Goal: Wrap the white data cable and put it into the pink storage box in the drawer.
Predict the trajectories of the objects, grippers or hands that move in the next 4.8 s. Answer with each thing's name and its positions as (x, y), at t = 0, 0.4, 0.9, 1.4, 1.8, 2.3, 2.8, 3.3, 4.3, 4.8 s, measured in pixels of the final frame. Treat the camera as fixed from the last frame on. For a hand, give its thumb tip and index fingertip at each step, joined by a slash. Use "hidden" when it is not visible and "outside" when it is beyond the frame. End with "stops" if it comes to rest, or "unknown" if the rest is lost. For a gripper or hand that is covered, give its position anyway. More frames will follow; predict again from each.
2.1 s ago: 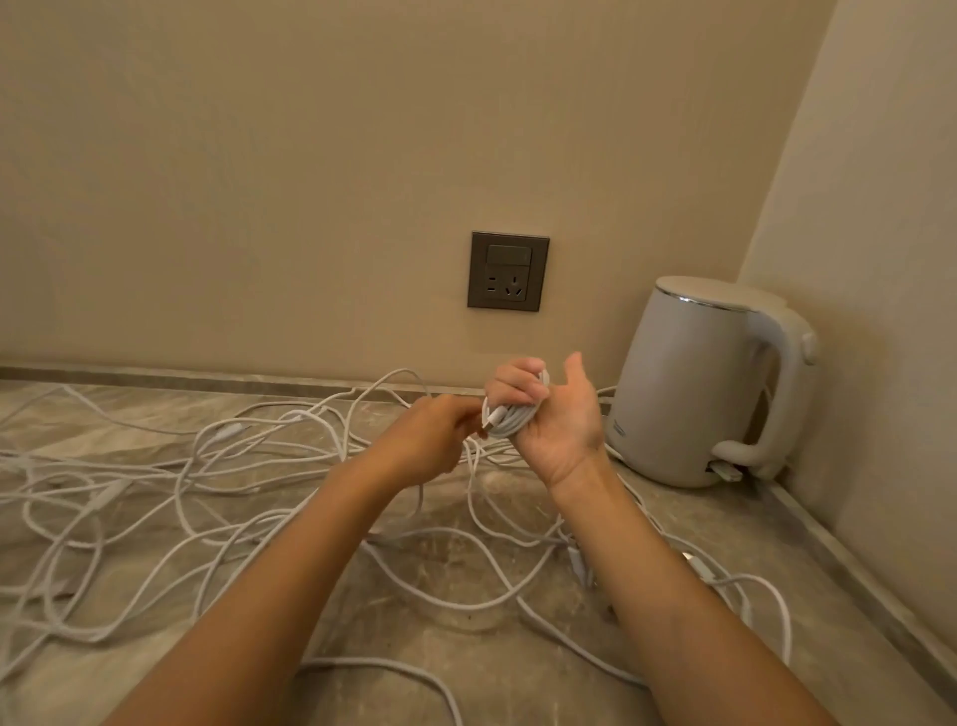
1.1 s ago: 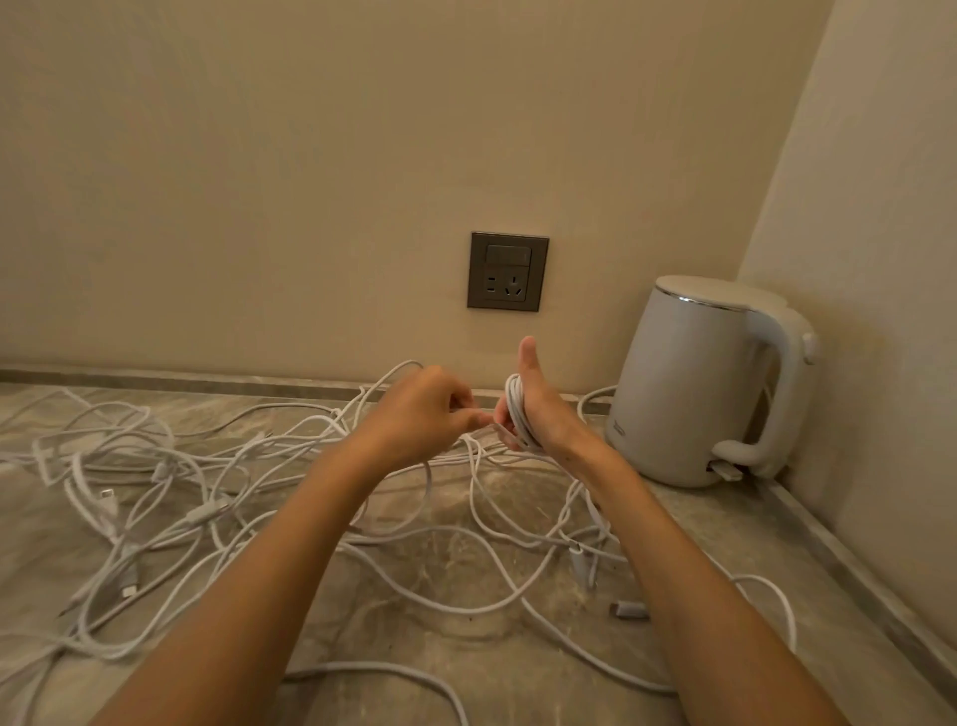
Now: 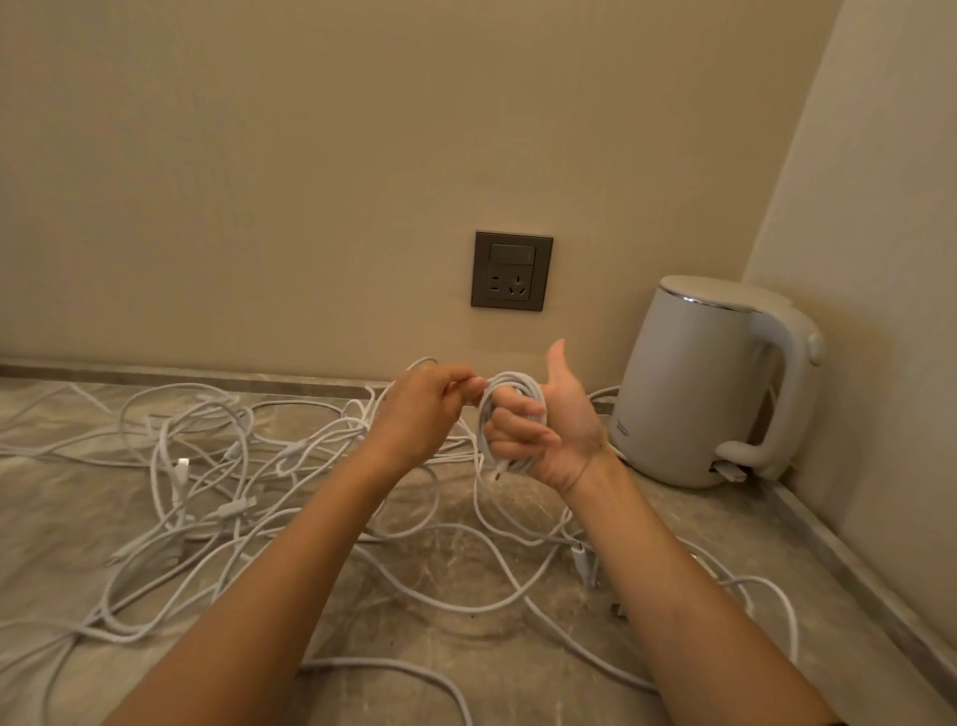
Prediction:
white data cable: (508, 419) (538, 401) (555, 387) (522, 408) (519, 430) (553, 411) (557, 398) (574, 400) (550, 400) (525, 404)
left hand: (479, 378)/(475, 403) (483, 430)/(496, 446) (495, 468)/(507, 487) (500, 421)/(483, 434) (502, 390)/(469, 396) (448, 417)/(436, 399) (477, 405)/(461, 403) (427, 378)/(423, 385) (535, 374)/(515, 389) (507, 338)/(506, 386)
right hand: (548, 331)/(516, 402) (617, 344)/(563, 370) (639, 338)/(541, 345) (536, 344)/(500, 425) (522, 346)/(519, 443) (581, 331)/(580, 413) (591, 321)/(584, 400) (616, 327)/(592, 400) (578, 320)/(558, 405) (535, 314)/(545, 396)

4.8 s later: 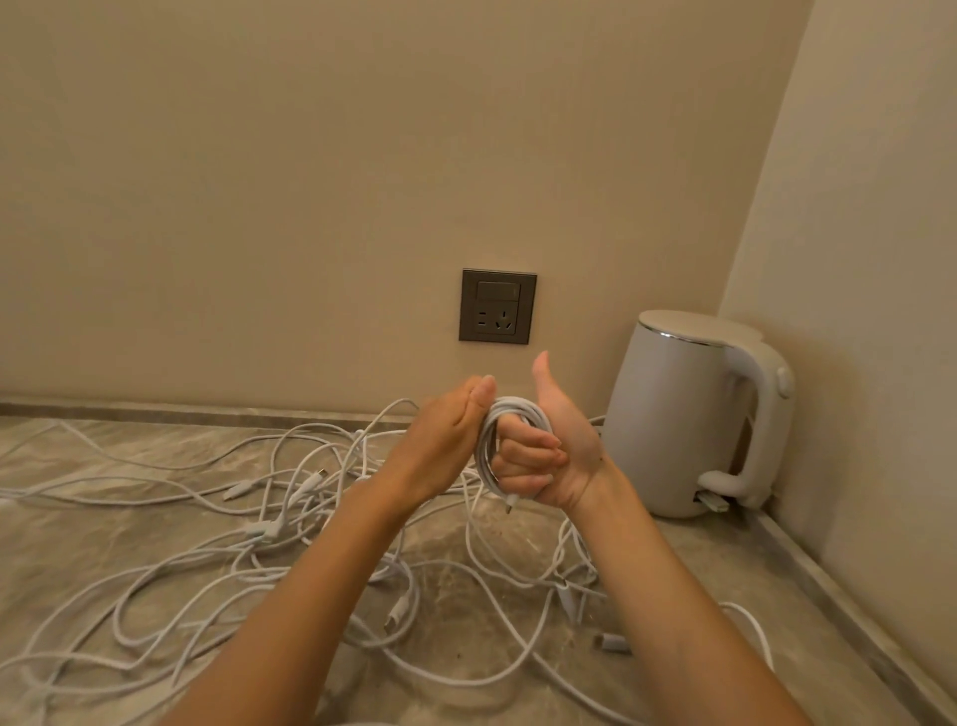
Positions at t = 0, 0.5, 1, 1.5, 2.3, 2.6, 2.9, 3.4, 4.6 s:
white data cable: (508, 439) (515, 424) (506, 426) (488, 403) (506, 419) (535, 385) (536, 392) (492, 362) (574, 300)
left hand: (491, 375)/(490, 422) (476, 368)/(501, 440) (482, 368)/(488, 435) (441, 360)/(467, 415) (475, 350)/(478, 401) (460, 387)/(458, 423) (447, 309)/(444, 337) (500, 297)/(514, 304) (380, 429)/(381, 424)
right hand: (518, 351)/(527, 432) (544, 349)/(525, 438) (552, 370)/(522, 415) (546, 367)/(509, 405) (506, 374)/(501, 404) (555, 346)/(552, 363) (540, 357)/(535, 384) (504, 333)/(491, 358) (588, 297)/(597, 297)

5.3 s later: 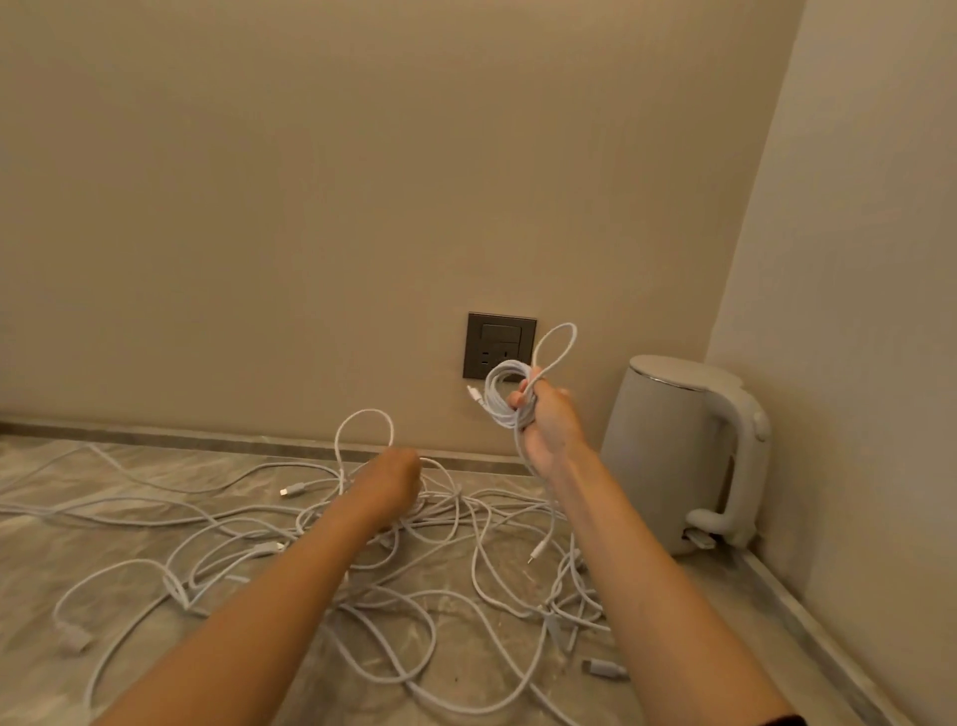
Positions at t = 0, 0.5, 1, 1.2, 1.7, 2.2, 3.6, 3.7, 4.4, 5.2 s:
white data cable: (511, 392) (496, 402) (520, 440) (528, 424) (545, 422) (524, 446) (498, 465) (504, 461) (565, 398) (554, 409)
left hand: (414, 464)/(409, 476) (496, 351)/(480, 361) (503, 367)/(490, 389) (514, 400)/(518, 415) (519, 467)/(515, 489) (509, 419)/(505, 444) (498, 353)/(485, 389) (512, 350)/(494, 380) (551, 415)/(550, 436) (524, 438)/(519, 462)
right hand: (525, 373)/(509, 385) (504, 397)/(502, 423) (540, 399)/(548, 430) (558, 386)/(560, 419) (571, 393)/(565, 410) (532, 416)/(530, 449) (500, 429)/(511, 466) (509, 426)/(524, 463) (598, 366)/(588, 411) (578, 383)/(566, 407)

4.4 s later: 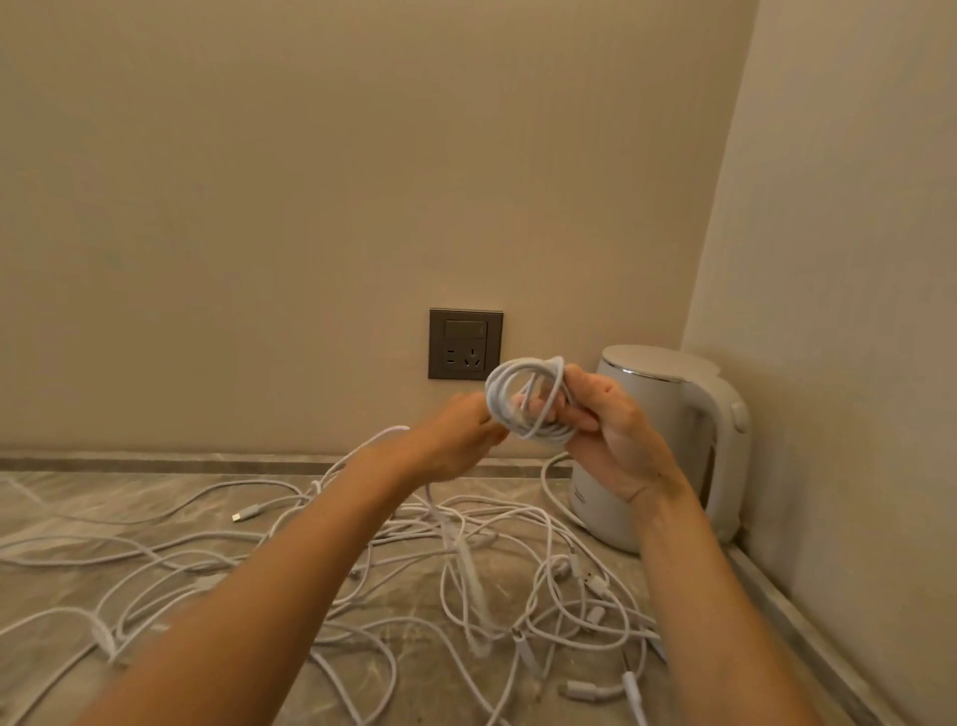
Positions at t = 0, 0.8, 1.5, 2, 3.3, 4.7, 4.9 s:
white data cable: (528, 398) (521, 409) (546, 408) (478, 457) (516, 429) (522, 448) (521, 452)
left hand: (517, 416)/(516, 440) (489, 442)/(485, 469) (485, 433)/(473, 463) (490, 407)/(476, 420) (481, 415)/(494, 386) (498, 453)/(496, 457) (498, 458)/(505, 443)
right hand: (559, 363)/(551, 413) (546, 379)/(533, 407) (569, 395)/(564, 402) (476, 411)/(487, 455) (490, 395)/(479, 415) (475, 443)/(485, 449) (462, 441)/(478, 446)

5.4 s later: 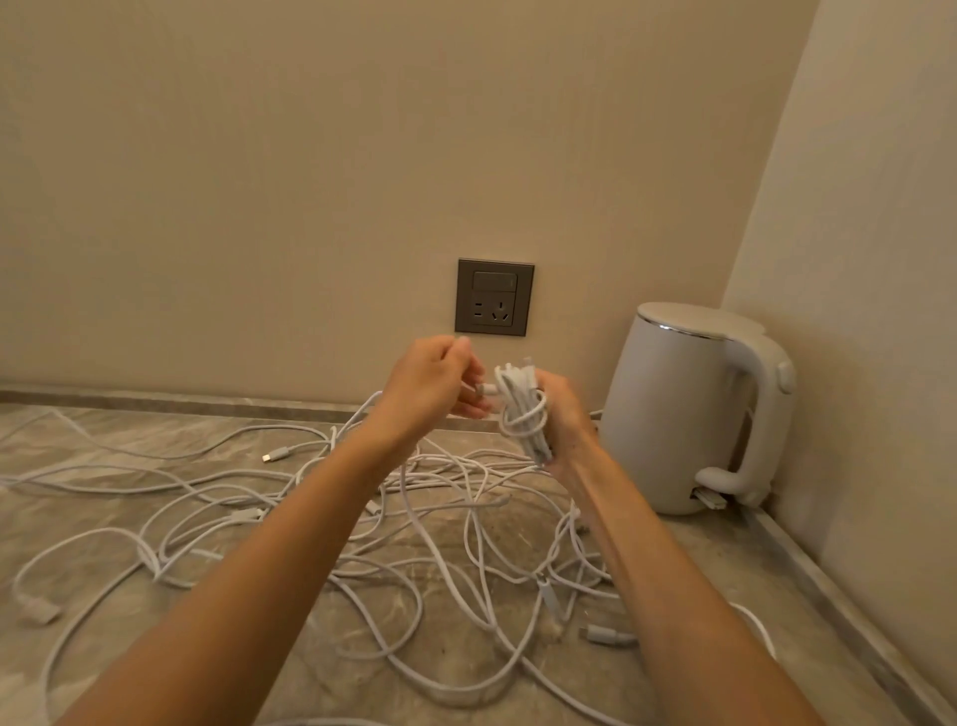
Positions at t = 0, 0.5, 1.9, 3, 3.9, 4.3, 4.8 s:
white data cable: (522, 409) (501, 417) (498, 385) (520, 377) (511, 356) (505, 363) (502, 373)
left hand: (471, 333)/(485, 373) (504, 402)/(517, 420) (467, 351)/(473, 367) (499, 319)/(479, 376) (483, 289)/(487, 358) (479, 305)/(479, 357) (486, 303)/(479, 359)
right hand: (515, 379)/(514, 397) (508, 368)/(509, 384) (518, 361)/(501, 366) (529, 355)/(509, 347) (516, 343)/(501, 326) (529, 340)/(495, 336) (519, 340)/(499, 361)

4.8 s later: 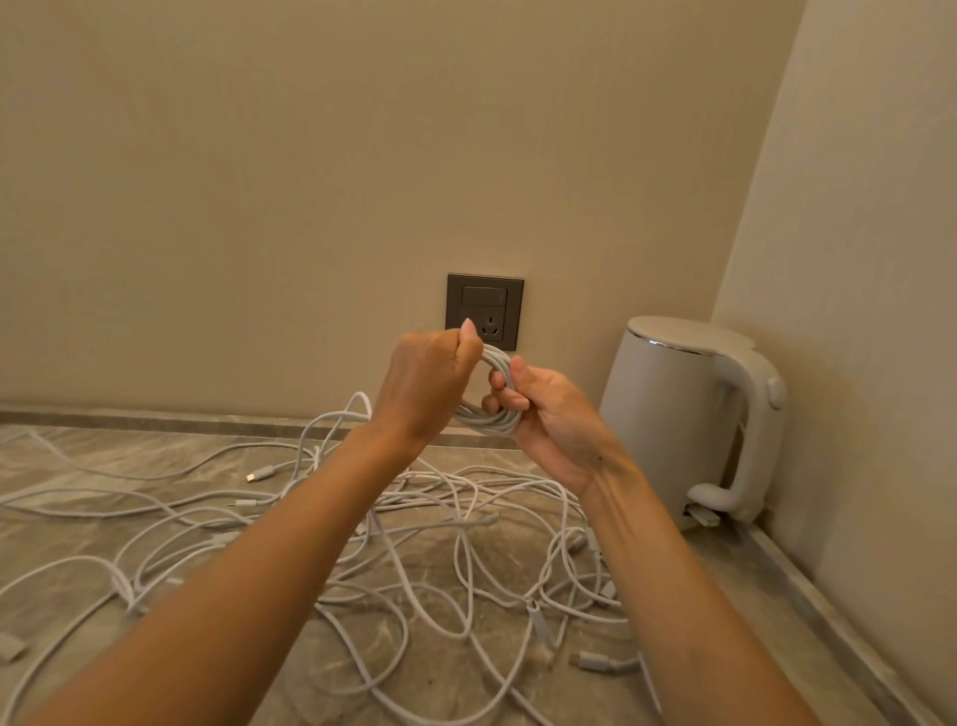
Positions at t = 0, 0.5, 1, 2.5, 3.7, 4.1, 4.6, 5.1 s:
white data cable: (490, 391) (542, 354) (573, 347) (496, 452) (541, 345) (535, 344) (542, 350) (483, 441)
left hand: (473, 319)/(467, 376) (539, 337)/(527, 374) (528, 373)/(544, 368) (498, 377)/(484, 412) (511, 374)/(511, 388) (495, 370)/(504, 365) (479, 375)/(470, 399) (476, 370)/(456, 374)
right hand: (508, 357)/(487, 379) (568, 336)/(541, 357) (607, 330)/(604, 334) (500, 417)/(515, 440) (570, 328)/(569, 339) (566, 328)/(565, 341) (572, 327)/(576, 349) (487, 414)/(501, 444)

